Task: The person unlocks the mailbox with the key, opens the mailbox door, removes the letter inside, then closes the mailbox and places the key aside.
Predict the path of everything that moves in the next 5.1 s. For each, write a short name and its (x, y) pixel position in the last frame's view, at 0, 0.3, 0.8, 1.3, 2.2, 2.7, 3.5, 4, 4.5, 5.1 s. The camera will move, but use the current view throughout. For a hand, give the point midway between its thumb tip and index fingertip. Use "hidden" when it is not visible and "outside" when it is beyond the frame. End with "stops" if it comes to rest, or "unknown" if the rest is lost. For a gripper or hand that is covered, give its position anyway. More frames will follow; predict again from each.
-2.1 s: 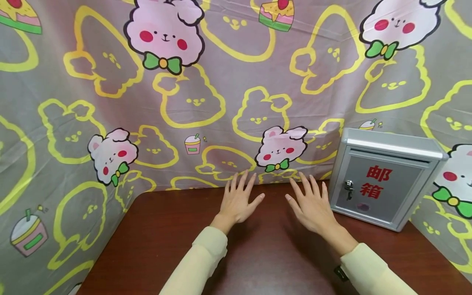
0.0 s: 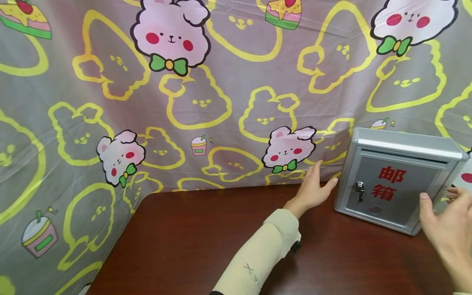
silver metal mailbox: (395, 180) (395, 180) (397, 181) (397, 181) (396, 181) (396, 181) (386, 173) (365, 163) (330, 156) (287, 155)
left hand: (330, 169) (337, 168) (351, 168) (354, 167) (351, 166) (352, 167) (340, 160) (322, 151) (290, 148) (252, 151)
right hand: (438, 191) (443, 188) (432, 191) (434, 190) (435, 195) (434, 196) (421, 185) (400, 174) (361, 164) (320, 155)

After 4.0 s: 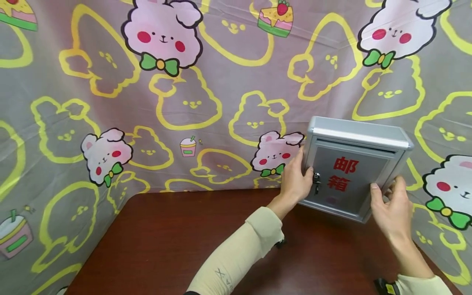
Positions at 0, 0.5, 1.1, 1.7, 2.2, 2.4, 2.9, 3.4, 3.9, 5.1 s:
silver metal mailbox: (349, 169) (316, 161) (276, 159) (254, 162) (247, 172) (247, 175) stops
left hand: (309, 156) (279, 152) (241, 154) (221, 161) (215, 169) (215, 172) (215, 176) (216, 177) (216, 177) (210, 175)
right hand: (381, 180) (345, 170) (307, 160) (282, 163) (274, 170) (274, 174) (273, 178) (274, 178) (274, 178) (279, 185)

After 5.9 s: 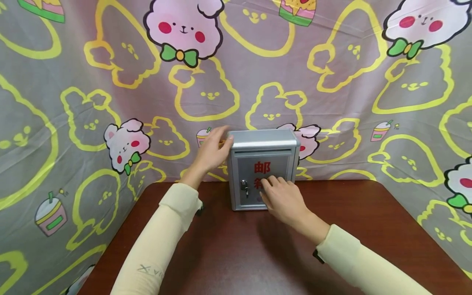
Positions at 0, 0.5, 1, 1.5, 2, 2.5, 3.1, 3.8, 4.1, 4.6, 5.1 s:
right hand: (263, 188) (246, 192) (246, 191) (243, 190) stops

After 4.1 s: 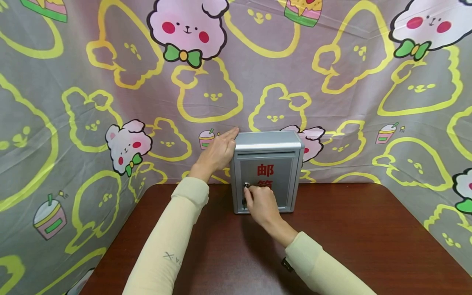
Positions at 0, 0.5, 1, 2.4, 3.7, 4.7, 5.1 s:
bunch of black-headed keys: (246, 189) (247, 189) (247, 188) (247, 189) (251, 199) (256, 203) (259, 205)
right hand: (246, 195) (246, 195) (245, 195) (246, 196) (253, 206) (259, 209) (261, 211)

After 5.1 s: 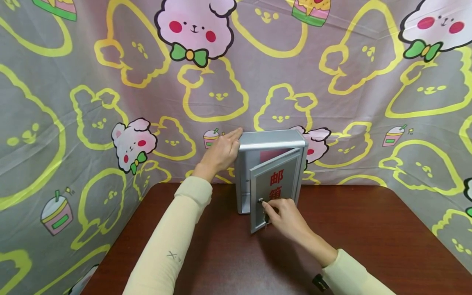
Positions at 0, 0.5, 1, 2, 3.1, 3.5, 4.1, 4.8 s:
bunch of black-headed keys: (263, 206) (269, 210) (276, 215) (292, 223) (313, 228) (319, 228) (326, 225) (336, 225)
right hand: (266, 212) (274, 215) (276, 219) (287, 224) (308, 226) (314, 227) (319, 220) (328, 218)

